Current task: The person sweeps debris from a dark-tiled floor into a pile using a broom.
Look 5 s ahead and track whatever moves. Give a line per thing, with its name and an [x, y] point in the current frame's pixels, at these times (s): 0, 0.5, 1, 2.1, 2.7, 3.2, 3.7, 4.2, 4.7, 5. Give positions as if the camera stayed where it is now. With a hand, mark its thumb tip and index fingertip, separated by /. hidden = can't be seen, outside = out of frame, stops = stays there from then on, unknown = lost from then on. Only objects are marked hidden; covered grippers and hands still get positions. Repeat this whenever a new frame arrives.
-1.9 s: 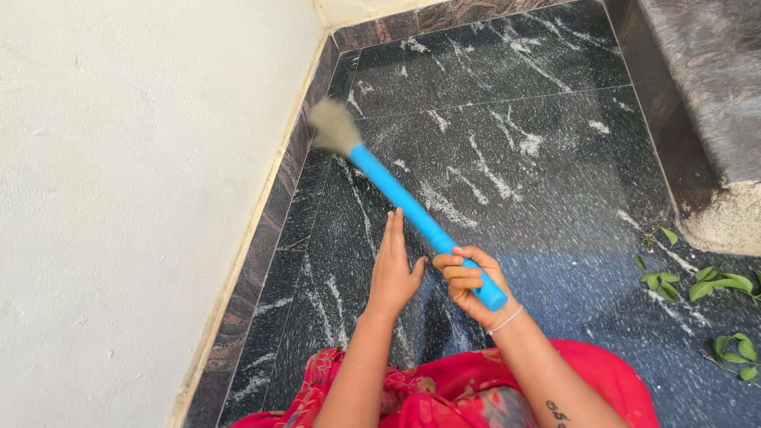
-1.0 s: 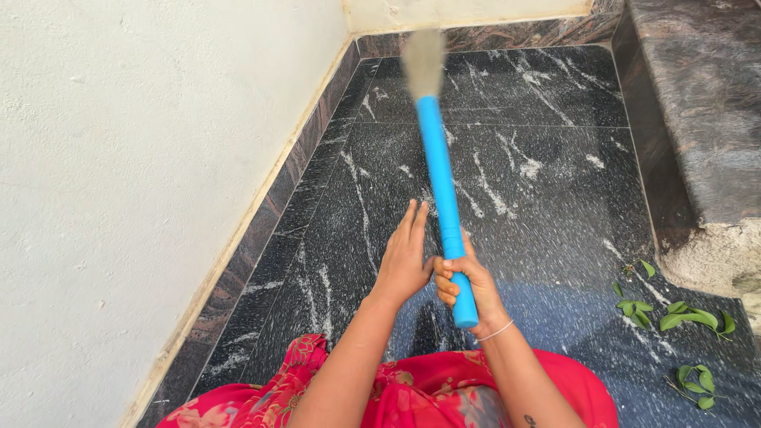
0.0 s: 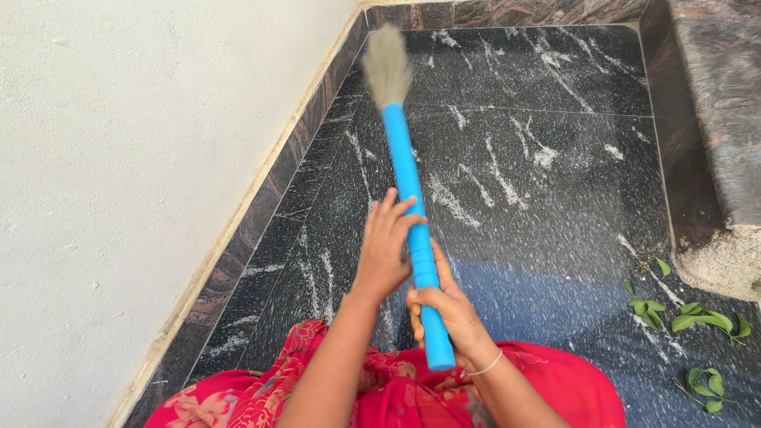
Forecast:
grass broom with blue handle: [403, 160] [377, 206] [458, 198] [418, 201] [427, 180] [308, 228] [341, 185] [475, 182] [357, 196] [291, 196]
left hand: [417, 243]/[420, 222] [413, 240]/[407, 225] [463, 251]/[478, 225] [343, 256]/[351, 249] [349, 287]/[359, 266] [169, 285]/[183, 279] [328, 304]/[331, 279] [325, 251]/[334, 243] [334, 249]/[353, 255] [285, 231]/[308, 230]
right hand: [416, 293]/[436, 237] [432, 260]/[409, 249] [469, 265]/[468, 241] [442, 249]/[443, 256] [414, 210]/[442, 189] [296, 223]/[330, 201] [360, 208]/[365, 188] [454, 198]/[458, 198] [345, 238]/[381, 211] [343, 222]/[330, 228]

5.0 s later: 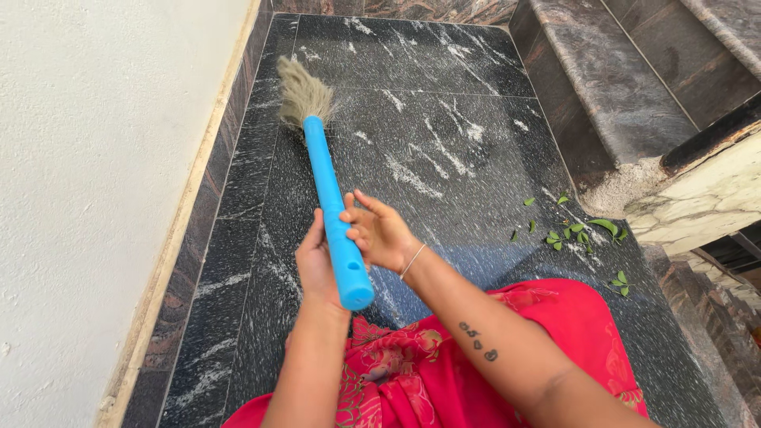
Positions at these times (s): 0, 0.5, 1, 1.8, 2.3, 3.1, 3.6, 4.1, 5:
grass broom with blue handle: [322, 166] [362, 163] [459, 169] [346, 171] [483, 185] [323, 161] [395, 166] [339, 170] [462, 162]
left hand: [317, 208]/[348, 201] [367, 217]/[408, 216] [405, 227]/[426, 241] [370, 235]/[394, 247] [420, 241]/[437, 267] [353, 226]/[376, 233] [385, 230]/[399, 247] [380, 227]/[394, 235] [401, 232]/[414, 257]
right hand: [359, 196]/[338, 208] [365, 183]/[359, 187] [430, 188]/[434, 189] [350, 207]/[359, 184] [447, 204]/[463, 201] [327, 188]/[332, 178] [379, 200]/[389, 193] [348, 192]/[353, 184] [437, 184]/[447, 184]

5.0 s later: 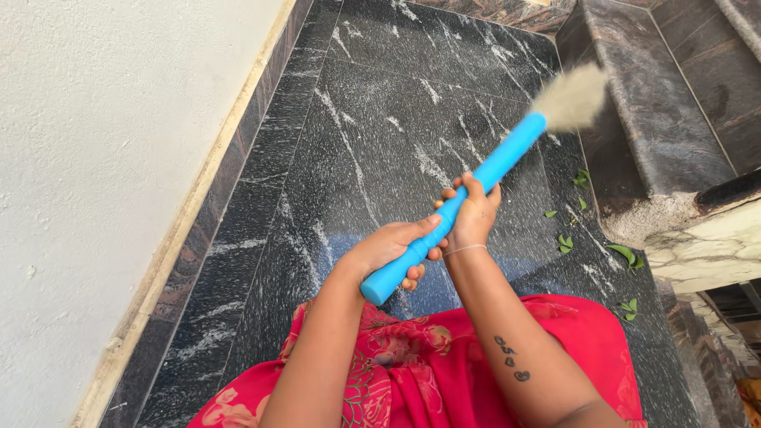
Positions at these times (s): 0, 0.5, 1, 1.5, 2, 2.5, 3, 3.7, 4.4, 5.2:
grass broom with blue handle: [503, 157] [362, 144] [456, 165] [405, 145] [478, 145] [438, 144] [402, 127] [454, 140] [399, 146] [474, 144]
left hand: [433, 217]/[439, 245] [406, 219]/[408, 224] [441, 230]/[438, 244] [436, 210]/[447, 242] [306, 161]/[321, 169] [368, 183]/[375, 186] [378, 195]/[382, 194] [390, 195]/[395, 196] [367, 180]/[387, 186] [361, 168]/[361, 160]
right hand: [470, 176]/[479, 178] [368, 179]/[386, 163] [437, 187]/[435, 192] [435, 163]/[401, 160] [495, 172]/[487, 179] [444, 185]/[436, 196] [433, 156]/[420, 162] [446, 187]/[444, 197] [382, 184]/[385, 184] [454, 175]/[456, 175]

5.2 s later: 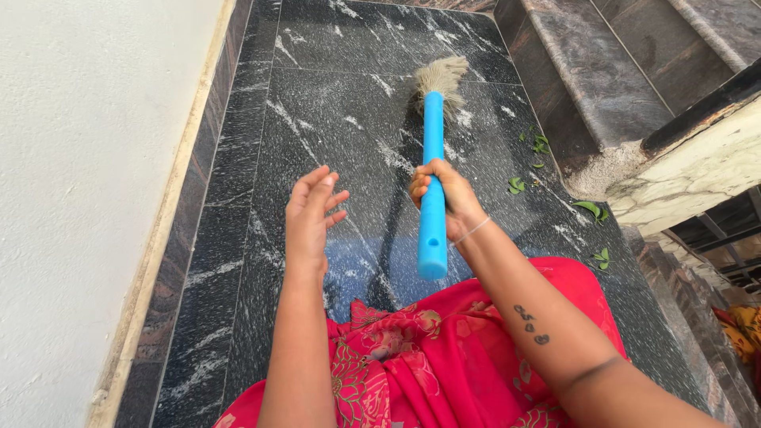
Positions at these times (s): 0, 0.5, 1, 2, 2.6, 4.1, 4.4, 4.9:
grass broom with blue handle: [434, 137] [307, 193] [339, 179] [461, 133] [460, 146] [388, 139] [365, 106] [378, 124]
left hand: [326, 179]/[326, 171] [319, 192]/[325, 195] [365, 208]/[341, 195] [456, 183]/[434, 141] [453, 178]/[418, 166] [311, 204]/[345, 206] [291, 187]/[336, 183] [282, 185]/[320, 171]
right hand: [420, 169]/[422, 169] [374, 222]/[345, 219] [467, 171]/[448, 165] [488, 186]/[464, 188] [502, 190]/[462, 191] [437, 179]/[410, 180] [375, 140]/[355, 144] [408, 135]/[378, 142]

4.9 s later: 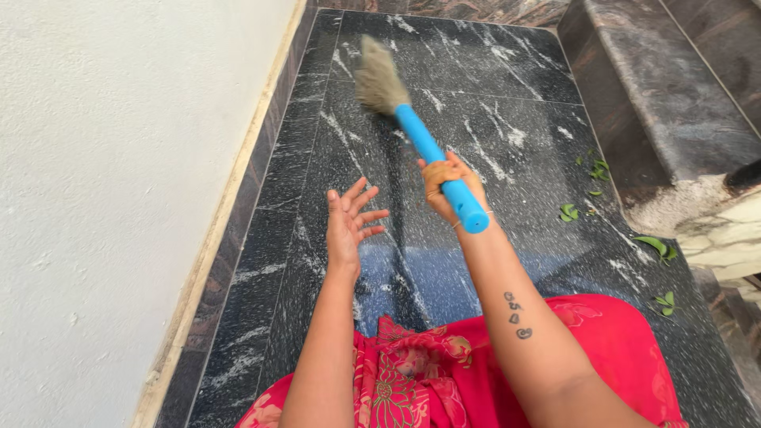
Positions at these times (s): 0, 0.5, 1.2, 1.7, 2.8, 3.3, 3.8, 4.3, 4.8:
grass broom with blue handle: [422, 139] [488, 137] [492, 144] [443, 136] [425, 129] [392, 180] [471, 165] [463, 151] [521, 134]
left hand: [330, 192]/[365, 181] [357, 188]/[392, 188] [368, 195]/[399, 193] [391, 204]/[402, 195] [398, 206]/[406, 186] [401, 220]/[409, 219] [370, 208]/[375, 204] [415, 239]/[414, 232] [482, 216]/[471, 207]
right hand: [451, 151]/[421, 156] [466, 194]/[446, 191] [512, 166]/[486, 166] [475, 194]/[457, 191] [412, 214]/[413, 215] [423, 236]/[420, 244] [487, 212]/[485, 219] [499, 189]/[502, 198] [520, 201]/[520, 191]

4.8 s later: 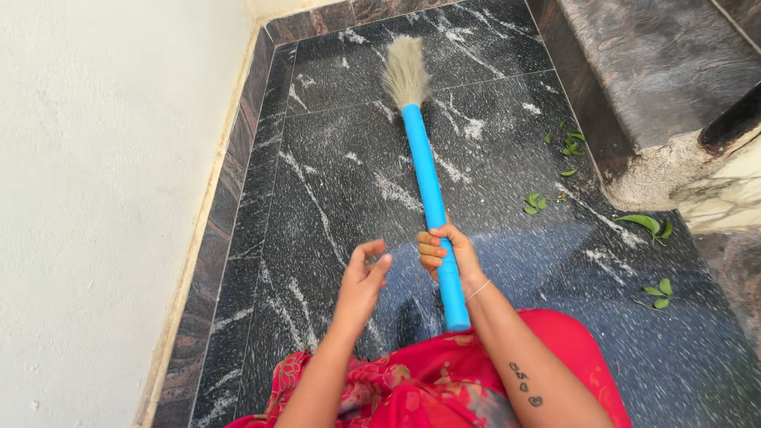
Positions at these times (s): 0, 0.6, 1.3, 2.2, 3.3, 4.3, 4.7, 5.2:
grass broom with blue handle: [423, 160] [401, 150] [503, 111] [318, 188] [496, 147] [437, 177] [398, 209] [277, 238]
left hand: [390, 259]/[386, 247] [429, 186]/[414, 181] [507, 163]/[481, 134] [264, 245]/[301, 224] [473, 190]/[492, 201] [429, 218]/[451, 235] [397, 258]/[418, 275] [295, 281]/[309, 284]
right hand: [436, 231]/[437, 219] [435, 202]/[426, 194] [505, 176]/[494, 162] [374, 255]/[363, 226] [493, 211]/[482, 193] [446, 219]/[432, 215] [398, 242]/[394, 255] [275, 259]/[285, 256]

